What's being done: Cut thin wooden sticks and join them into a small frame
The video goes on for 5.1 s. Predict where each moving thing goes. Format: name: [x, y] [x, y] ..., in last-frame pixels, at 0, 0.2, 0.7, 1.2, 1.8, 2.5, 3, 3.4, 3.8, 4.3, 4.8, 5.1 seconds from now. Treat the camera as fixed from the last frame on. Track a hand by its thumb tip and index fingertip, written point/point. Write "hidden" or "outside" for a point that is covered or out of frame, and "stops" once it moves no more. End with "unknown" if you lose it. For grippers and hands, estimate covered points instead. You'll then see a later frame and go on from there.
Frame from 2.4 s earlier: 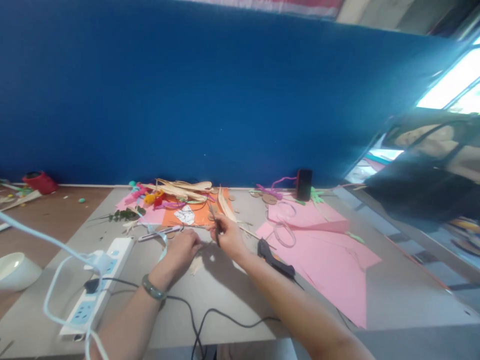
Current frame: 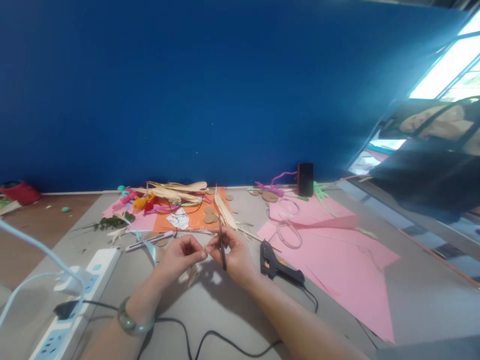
black-handled scissors: [222, 246] [220, 247] [222, 246] [223, 242] [222, 239] [222, 241] [226, 239] [220, 242] [221, 244] [209, 255] [206, 255] [204, 255]
small pale wood-like strip: [206, 251] [205, 250] [205, 249] [207, 252] [208, 250] [208, 249] [209, 250] [207, 253] [203, 248] [194, 237] stops
left hand: [207, 253]/[198, 253] [207, 253]/[205, 249] [206, 250]/[202, 253] [208, 256]/[205, 258] [212, 253]/[207, 254] [208, 257]/[208, 253] [207, 252]/[204, 253] [208, 253]/[204, 255] [202, 245]/[198, 250] [192, 237]/[191, 239] [194, 238]/[194, 241] [192, 235]/[191, 238]
right hand: [206, 248]/[210, 231] [206, 248]/[210, 233] [206, 247]/[211, 232] [208, 245]/[212, 230] [206, 245]/[211, 230] [207, 245]/[212, 231] [208, 242]/[213, 229] [205, 247]/[210, 232] [204, 246]/[208, 231] [196, 271]/[196, 257] [194, 272]/[195, 263] [193, 270]/[192, 262]

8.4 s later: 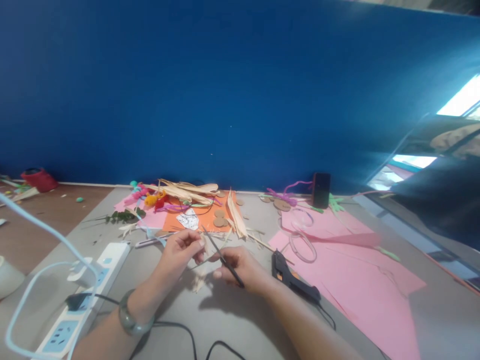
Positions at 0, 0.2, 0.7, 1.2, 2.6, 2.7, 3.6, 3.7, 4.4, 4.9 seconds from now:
black-handled scissors: [221, 258] [220, 260] [220, 261] [219, 260] [235, 245] [235, 245] [235, 250] [234, 249] [226, 258] [221, 262]
small pale wood-like strip: [204, 240] [205, 241] [207, 247] [208, 248] [216, 255] [216, 254] [215, 253] [214, 253] [210, 251] [208, 247]
left hand: [205, 240]/[202, 244] [207, 241]/[204, 244] [209, 241]/[205, 245] [209, 241]/[204, 246] [213, 248]/[211, 250] [214, 250]/[213, 249] [215, 248]/[209, 252] [215, 248]/[210, 252] [208, 242]/[206, 246] [205, 240]/[204, 244]
right hand: [212, 274]/[210, 264] [211, 278]/[208, 265] [209, 276]/[207, 267] [208, 275]/[206, 267] [218, 253]/[219, 240] [220, 253]/[220, 241] [216, 258]/[220, 243] [216, 258]/[220, 244] [211, 264]/[214, 248] [208, 278]/[207, 262]

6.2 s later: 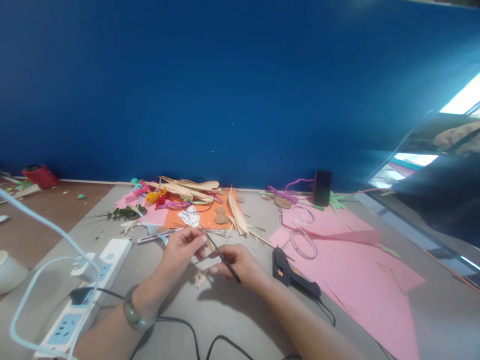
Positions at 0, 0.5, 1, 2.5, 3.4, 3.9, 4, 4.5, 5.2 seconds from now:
black-handled scissors: [221, 255] [221, 255] [221, 253] [223, 257] [231, 247] [233, 245] [233, 245] [228, 253] [221, 254]
left hand: [206, 236]/[204, 242] [206, 237]/[204, 243] [206, 236]/[205, 243] [208, 237]/[205, 242] [214, 241]/[210, 247] [214, 242]/[213, 246] [215, 243]/[213, 246] [212, 239]/[210, 244] [210, 237]/[208, 244]
right hand: [210, 271]/[209, 261] [210, 272]/[209, 261] [211, 269]/[211, 261] [211, 273]/[209, 262] [215, 257]/[218, 242] [217, 252]/[220, 240] [216, 252]/[220, 240] [213, 264]/[216, 249] [211, 271]/[211, 261]

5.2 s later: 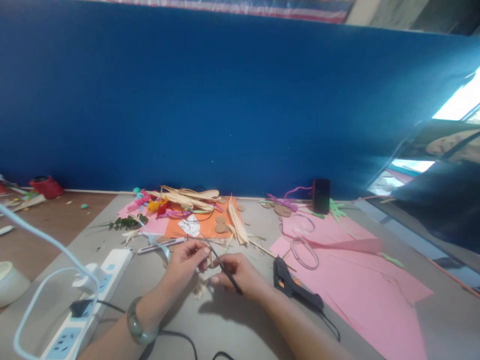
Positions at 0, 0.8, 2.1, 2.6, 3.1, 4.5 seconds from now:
black-handled scissors: [221, 264] [221, 264] [226, 264] [223, 266] [223, 266] [233, 254]
left hand: [209, 247]/[207, 254] [210, 247]/[207, 255] [210, 250]/[209, 255] [209, 250]/[207, 255] [210, 249]/[207, 256] [216, 256]/[215, 257]
right hand: [210, 281]/[211, 271] [210, 282]/[210, 272] [212, 281]/[214, 263] [211, 284]/[209, 268] [210, 286]/[210, 270] [223, 260]/[219, 249]

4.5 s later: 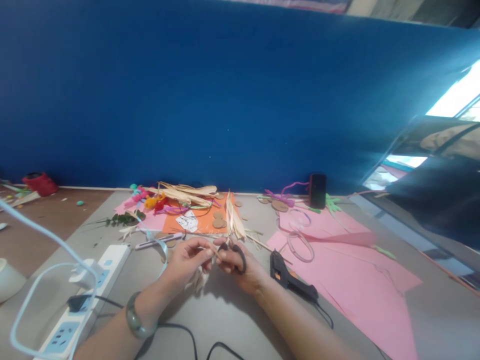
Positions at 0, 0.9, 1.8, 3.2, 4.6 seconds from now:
black-handled scissors: [231, 248] [229, 248] [222, 259] [229, 259] [216, 266]
small pale wood-like strip: [215, 253] [214, 254] [207, 247] [210, 250] [214, 251]
left hand: [213, 250]/[212, 251] [210, 247]/[208, 249] [204, 240]/[203, 243] [207, 242]/[206, 248] [214, 246]/[209, 254]
right hand: [220, 253]/[216, 243] [217, 255]/[214, 247] [212, 277]/[210, 265] [218, 276]/[216, 266] [226, 255]/[217, 247]

